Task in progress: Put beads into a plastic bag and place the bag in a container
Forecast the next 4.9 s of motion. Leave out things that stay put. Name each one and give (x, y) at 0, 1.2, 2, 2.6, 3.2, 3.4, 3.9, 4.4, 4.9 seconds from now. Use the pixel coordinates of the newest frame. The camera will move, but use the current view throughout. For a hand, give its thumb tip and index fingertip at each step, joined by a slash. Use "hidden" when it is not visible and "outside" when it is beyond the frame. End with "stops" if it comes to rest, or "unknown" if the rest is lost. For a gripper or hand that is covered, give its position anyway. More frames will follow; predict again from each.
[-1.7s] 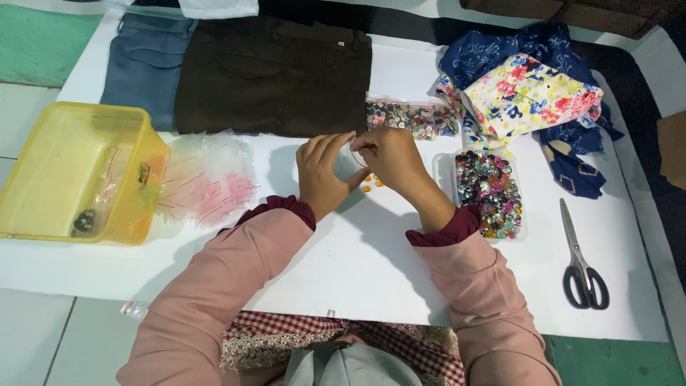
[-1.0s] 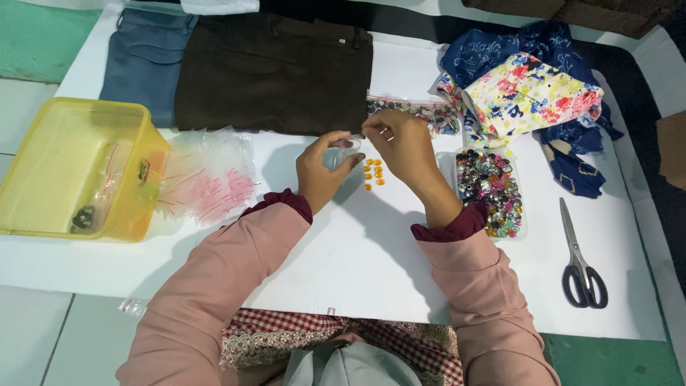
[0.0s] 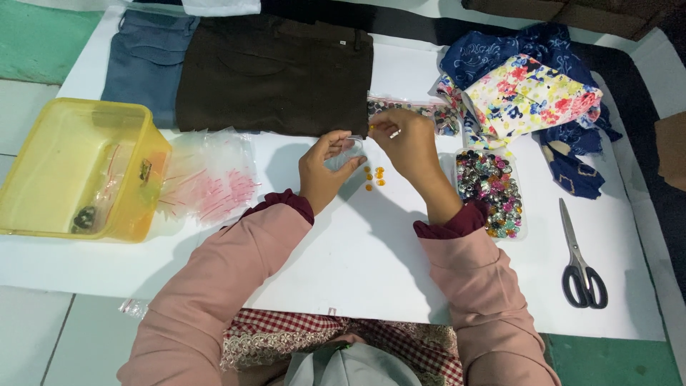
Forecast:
pair of orange beads: (373, 169) (370, 170) (360, 154) (350, 137) hidden hidden hidden hidden hidden
pair of orange beads: (379, 179) (379, 179) (379, 179) (379, 179) (379, 179) (375, 178) (380, 140) (356, 138) hidden
right hand: (374, 133)/(373, 122) (372, 160)/(368, 159) (370, 169)/(367, 163) (354, 143)/(350, 130) (381, 166)/(374, 157) (379, 182)/(372, 174) (379, 143)/(375, 134) (357, 141)/(357, 133) (368, 180)/(372, 171)

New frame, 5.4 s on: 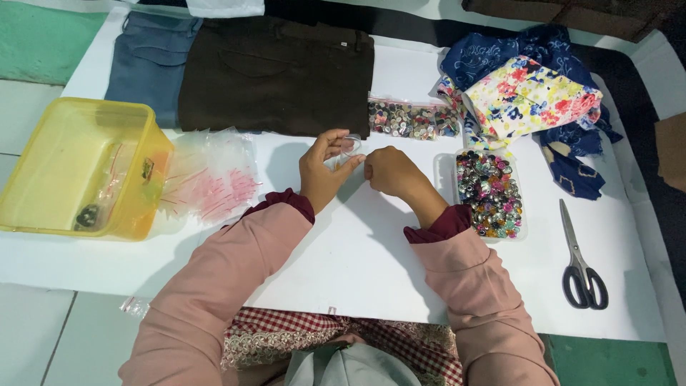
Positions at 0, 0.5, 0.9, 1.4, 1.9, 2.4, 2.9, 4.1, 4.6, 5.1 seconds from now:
small clear zip bag: (344, 152) (343, 153) (344, 154) (346, 153) (354, 161) (322, 165) (138, 190) (93, 194) (114, 186) (114, 186)
pair of orange beads: (368, 164) (366, 139) hidden hidden hidden hidden hidden hidden hidden hidden
left hand: (364, 156)/(346, 133) (365, 159)/(348, 135) (366, 158)/(349, 135) (366, 161)/(349, 132) (346, 151)/(344, 149) (314, 151)/(312, 151) (103, 182)/(78, 171) (78, 222)/(76, 221) (233, 168)/(234, 150) (436, 201)/(442, 192)
right hand: (376, 180)/(369, 174) (367, 144)/(360, 131) (354, 145)/(352, 130) (364, 153)/(360, 149) (361, 155)/(361, 126) (323, 176)/(323, 162) (153, 190)/(144, 149) (105, 190)/(108, 193) (248, 177)/(251, 170) (486, 193)/(483, 180)

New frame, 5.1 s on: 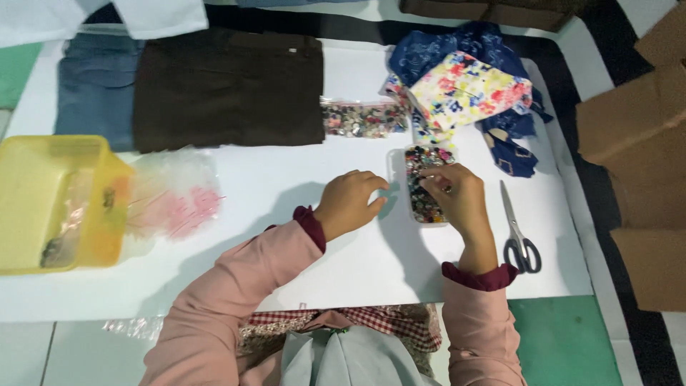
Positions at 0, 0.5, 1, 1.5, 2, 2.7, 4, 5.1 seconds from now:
pink bead: hidden hidden hidden hidden hidden hidden (413, 173) (331, 166)
left hand: (380, 198)/(385, 188) (420, 201)/(425, 188) (426, 193)/(428, 187) (421, 201)/(428, 187) (425, 188)/(430, 180) (436, 174)/(436, 169) (410, 181)/(412, 171) (330, 170)/(334, 164)
right hand: (424, 186)/(420, 174) (436, 200)/(435, 184) (442, 193)/(440, 183) (443, 191)/(442, 180) (448, 188)/(447, 178) (449, 177)/(445, 166) (442, 183)/(444, 177) (344, 172)/(346, 168)

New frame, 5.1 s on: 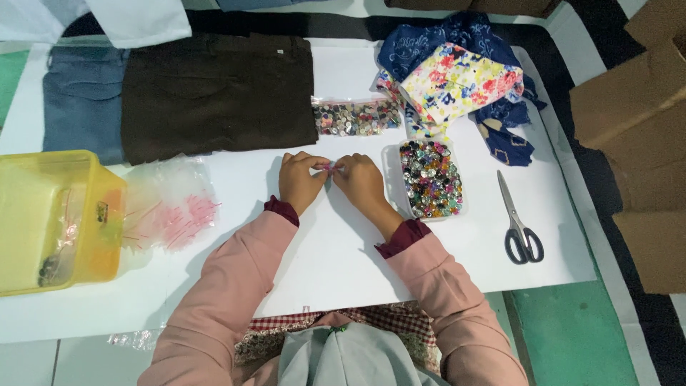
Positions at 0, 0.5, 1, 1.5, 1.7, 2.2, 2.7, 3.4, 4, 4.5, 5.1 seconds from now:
left hand: (323, 172)/(327, 165) (340, 171)/(346, 156) (411, 182)/(413, 178) (418, 180)/(419, 178) (419, 180)/(420, 178) (421, 184)/(425, 181) (425, 178)/(427, 174) (325, 176)/(327, 175) (339, 183)/(346, 170) (411, 183)/(421, 181) (427, 184)/(430, 182)
right hand: (338, 173)/(340, 169) (366, 173)/(366, 164) (436, 180)/(433, 174) (433, 183)/(431, 174) (434, 180)/(432, 174) (440, 181)/(440, 174) (441, 180)/(442, 173) (349, 177)/(346, 172) (373, 186)/(372, 176) (452, 195)/(452, 185) (449, 192)/(450, 183)

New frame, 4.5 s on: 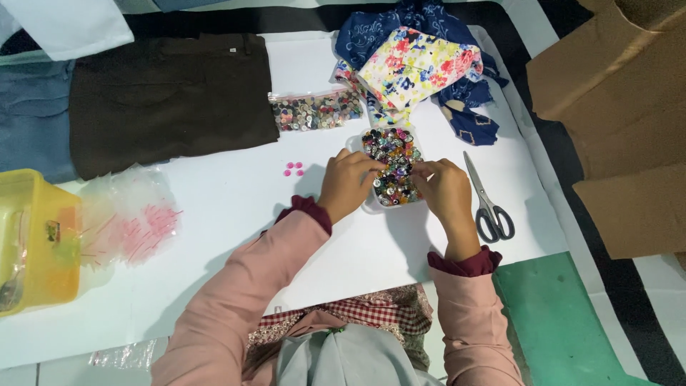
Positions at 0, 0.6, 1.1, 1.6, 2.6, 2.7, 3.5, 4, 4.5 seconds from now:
pink bead: hidden hidden (388, 162) (298, 167) (288, 170) stops
pink bead: hidden hidden hidden (347, 170) (300, 170) stops
left hand: (373, 173)/(382, 169) (391, 172)/(394, 169) (385, 164)/(385, 159) (297, 172)/(294, 168) (291, 177)/(288, 172) (303, 178)/(301, 173) (381, 162)/(382, 158) (382, 163)/(383, 160) (373, 164)/(371, 158)
right hand: (415, 180)/(414, 170) (412, 177)/(412, 169) (413, 173)/(414, 165) (345, 175)/(344, 168) (326, 174)/(321, 166) (350, 165)/(346, 158) (416, 172)/(412, 161) (415, 171)/(414, 164) (410, 166)/(411, 158)

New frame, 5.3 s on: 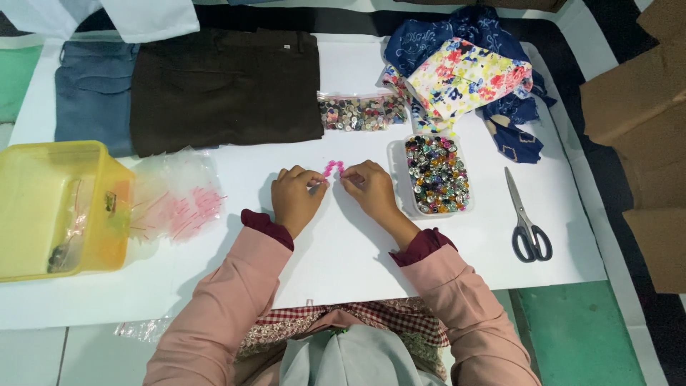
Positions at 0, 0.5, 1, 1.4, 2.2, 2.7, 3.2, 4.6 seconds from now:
small clear zip bag: hidden hidden hidden (157, 205) (172, 191) (284, 153) (306, 148) (304, 155)
left hand: (323, 185)/(322, 182) (317, 183)/(318, 179) (204, 206)/(207, 195) (147, 230)/(112, 195) (171, 206)/(133, 182) (279, 158)/(278, 158) (300, 155)/(298, 154) (311, 159)/(300, 139)
right hand: (344, 181)/(344, 176) (358, 164)/(358, 160) (224, 184)/(219, 182) (166, 199)/(149, 189) (189, 179)/(186, 175) (291, 151)/(284, 136) (309, 150)/(307, 145) (327, 136)/(322, 130)

